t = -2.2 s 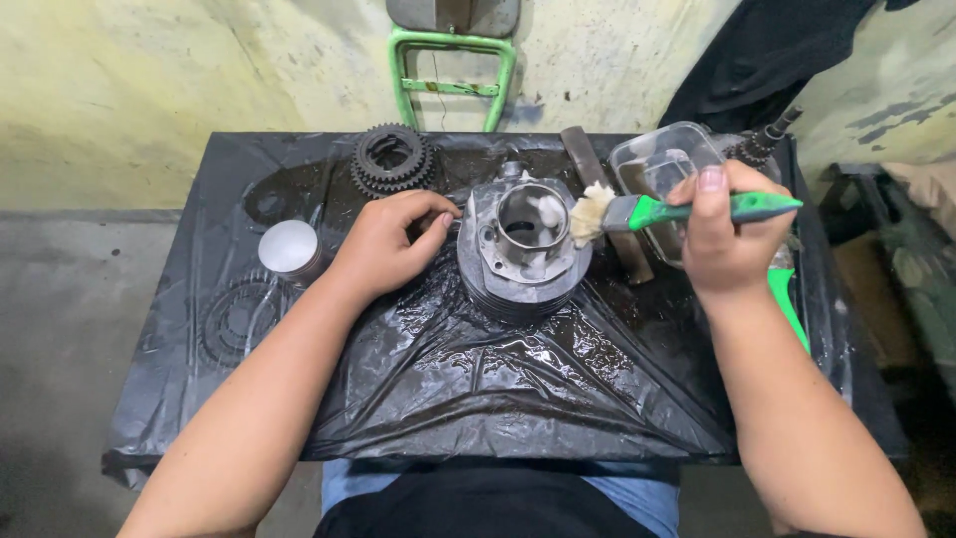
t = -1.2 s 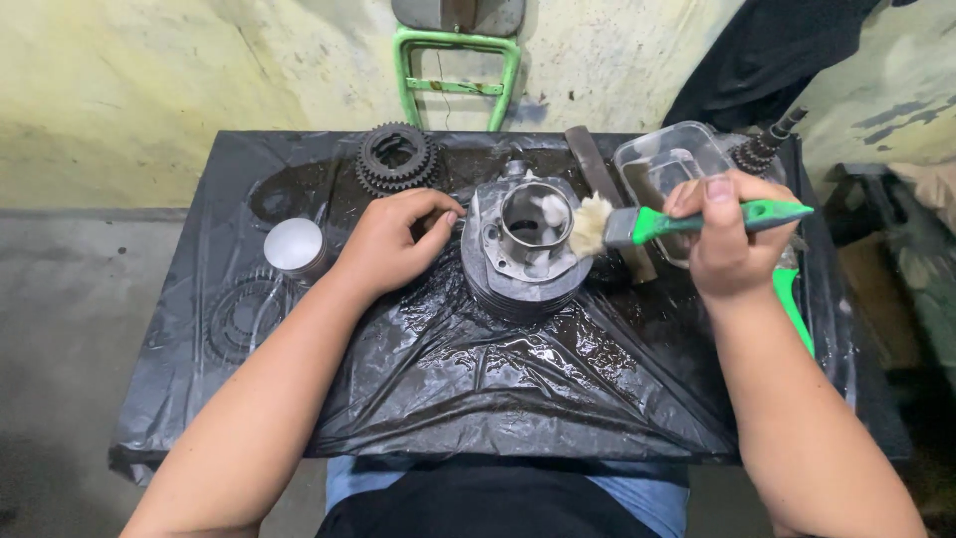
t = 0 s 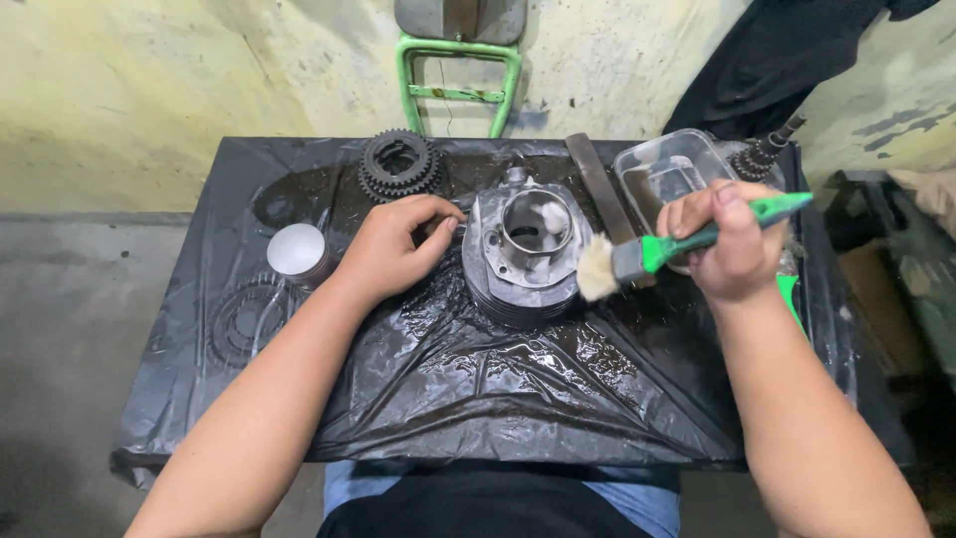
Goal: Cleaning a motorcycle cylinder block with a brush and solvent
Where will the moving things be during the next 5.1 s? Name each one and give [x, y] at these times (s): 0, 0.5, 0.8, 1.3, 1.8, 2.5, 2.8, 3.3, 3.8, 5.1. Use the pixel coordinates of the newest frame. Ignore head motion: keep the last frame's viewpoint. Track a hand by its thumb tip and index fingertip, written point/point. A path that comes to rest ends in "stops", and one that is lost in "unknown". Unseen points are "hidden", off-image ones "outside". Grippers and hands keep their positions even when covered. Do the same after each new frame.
green-handled paintbrush with pale bristles: [678, 244] [679, 202] [675, 245] [631, 201] [674, 211] [620, 199] [673, 209] [626, 199] [622, 189] [658, 242]
right hand: [714, 196]/[685, 236] [735, 167]/[693, 198] [727, 190]/[693, 230] [662, 185]/[636, 199] [733, 150]/[684, 195] [656, 176]/[622, 195] [737, 151]/[677, 197] [662, 168]/[625, 193] [649, 166]/[616, 182] [667, 200]/[659, 225]

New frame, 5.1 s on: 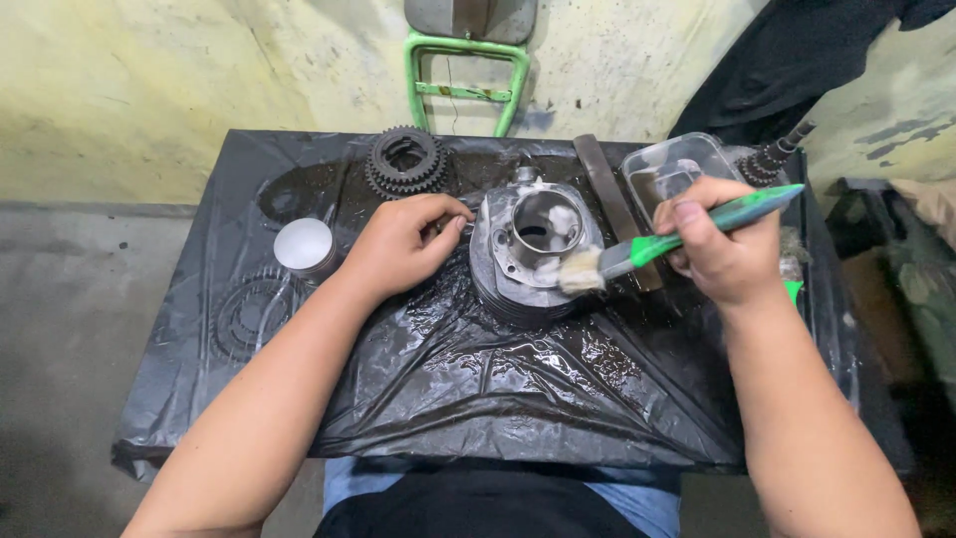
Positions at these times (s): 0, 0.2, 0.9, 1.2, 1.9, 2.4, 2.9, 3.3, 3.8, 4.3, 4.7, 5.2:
green-handled paintbrush with pale bristles: [666, 244] [680, 231] [678, 215] [620, 195] [683, 224] [655, 199] [679, 240] [624, 274] [674, 204] [633, 196] [683, 218] [671, 242]
right hand: [677, 202]/[668, 227] [700, 190]/[688, 221] [702, 175]/[681, 208] [630, 189]/[626, 186] [701, 170]/[679, 212] [658, 184]/[654, 195] [703, 189]/[680, 232] [630, 246]/[615, 269] [697, 168]/[670, 195] [650, 183]/[627, 186] [706, 180]/[672, 206] [688, 200]/[660, 234]

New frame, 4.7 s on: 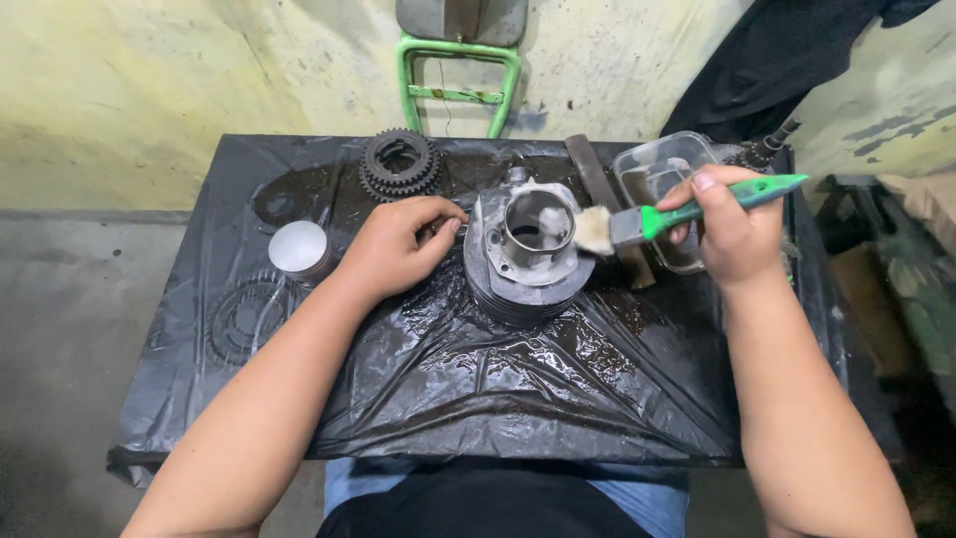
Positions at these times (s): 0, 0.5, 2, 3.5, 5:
green-handled paintbrush with pale bristles: [674, 215] [663, 239] [667, 208] [624, 255] [679, 191]
right hand: [696, 178]/[664, 203] [678, 197]/[652, 231] [700, 169]/[657, 198] [627, 274]/[610, 260] [727, 162]/[682, 189]

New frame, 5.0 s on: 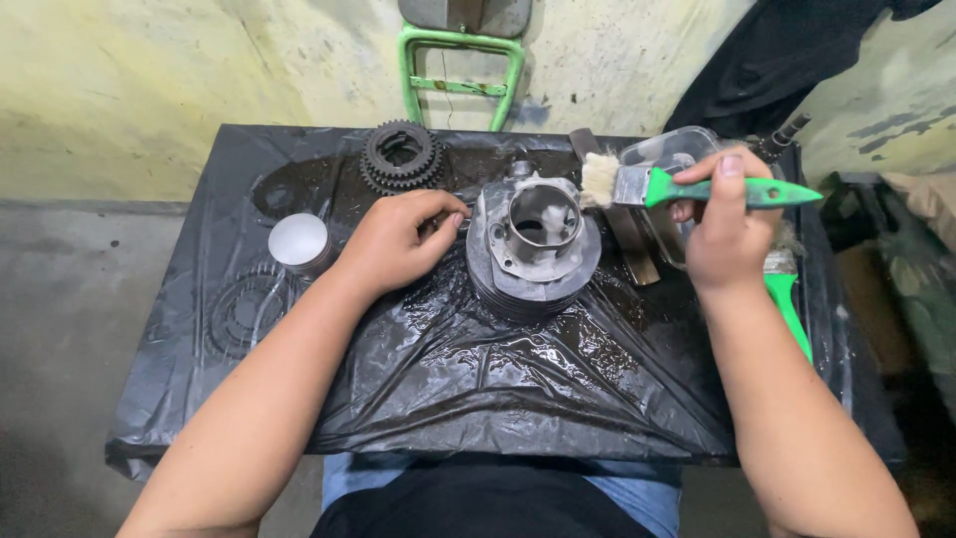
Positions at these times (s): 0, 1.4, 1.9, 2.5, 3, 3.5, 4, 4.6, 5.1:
green-handled paintbrush with pale bristles: [683, 188] [660, 238] [643, 195] [641, 202] [674, 254] [629, 275] [670, 228] [615, 194] [680, 233]
right hand: [732, 159]/[686, 186] [683, 187]/[659, 228] [653, 172]/[636, 188] [673, 176]/[638, 199] [721, 207]/[668, 247] [662, 226]/[625, 266] [725, 163]/[678, 218] [640, 175]/[618, 185] [721, 180]/[686, 222]

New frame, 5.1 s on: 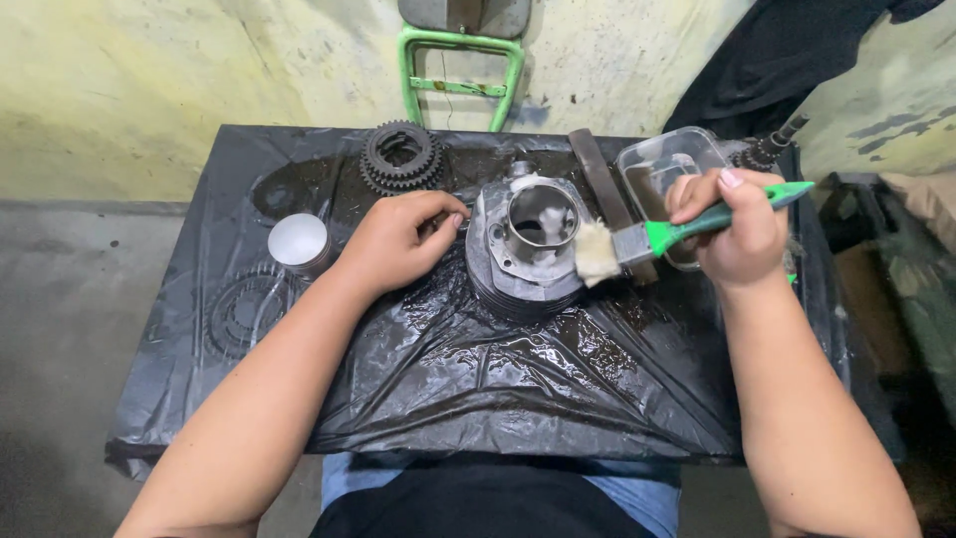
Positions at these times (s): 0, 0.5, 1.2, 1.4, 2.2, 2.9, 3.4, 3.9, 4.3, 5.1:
green-handled paintbrush with pale bristles: [680, 232] [639, 257] [613, 191] [630, 194] [670, 248] [667, 222] [613, 191] [678, 233] [668, 243] [665, 196]
right hand: [721, 178]/[686, 221] [663, 206]/[638, 246] [631, 184]/[612, 182] [657, 170]/[632, 185] [700, 202]/[667, 239] [700, 173]/[667, 213] [635, 181]/[614, 186] [717, 184]/[679, 226] [695, 196]/[664, 233] [702, 161]/[664, 189]

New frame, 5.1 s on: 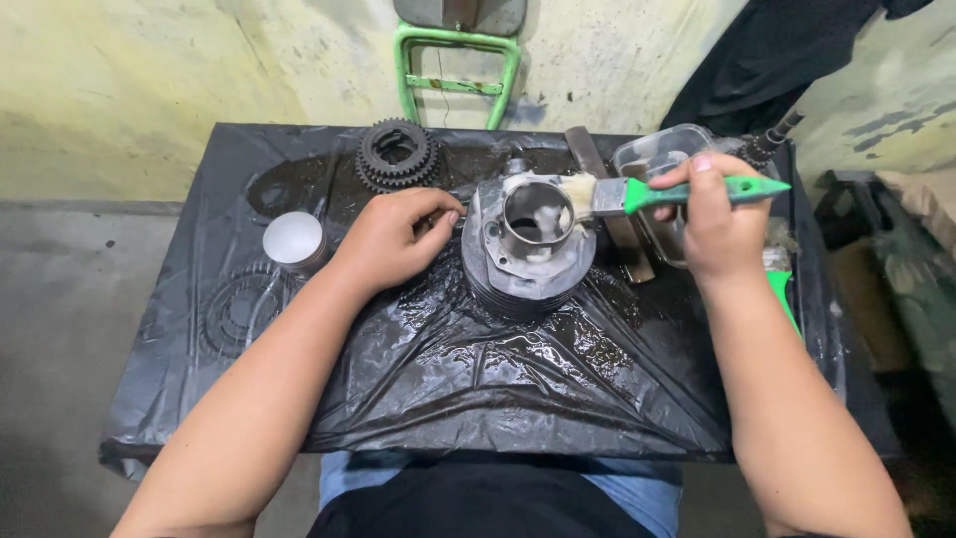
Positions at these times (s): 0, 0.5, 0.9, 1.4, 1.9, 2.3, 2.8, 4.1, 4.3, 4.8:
green-handled paintbrush with pale bristles: [660, 194] [617, 191] [671, 216] [626, 266] [668, 238] [673, 211] [625, 196] [658, 245] [679, 221] [687, 195]
right hand: [696, 160]/[659, 188] [640, 178]/[609, 189] [711, 174]/[669, 208] [647, 221]/[614, 255] [698, 185]/[665, 229] [726, 162]/[682, 200] [653, 178]/[632, 192] [692, 200]/[662, 228] [726, 174]/[692, 209] [757, 167]/[717, 186]

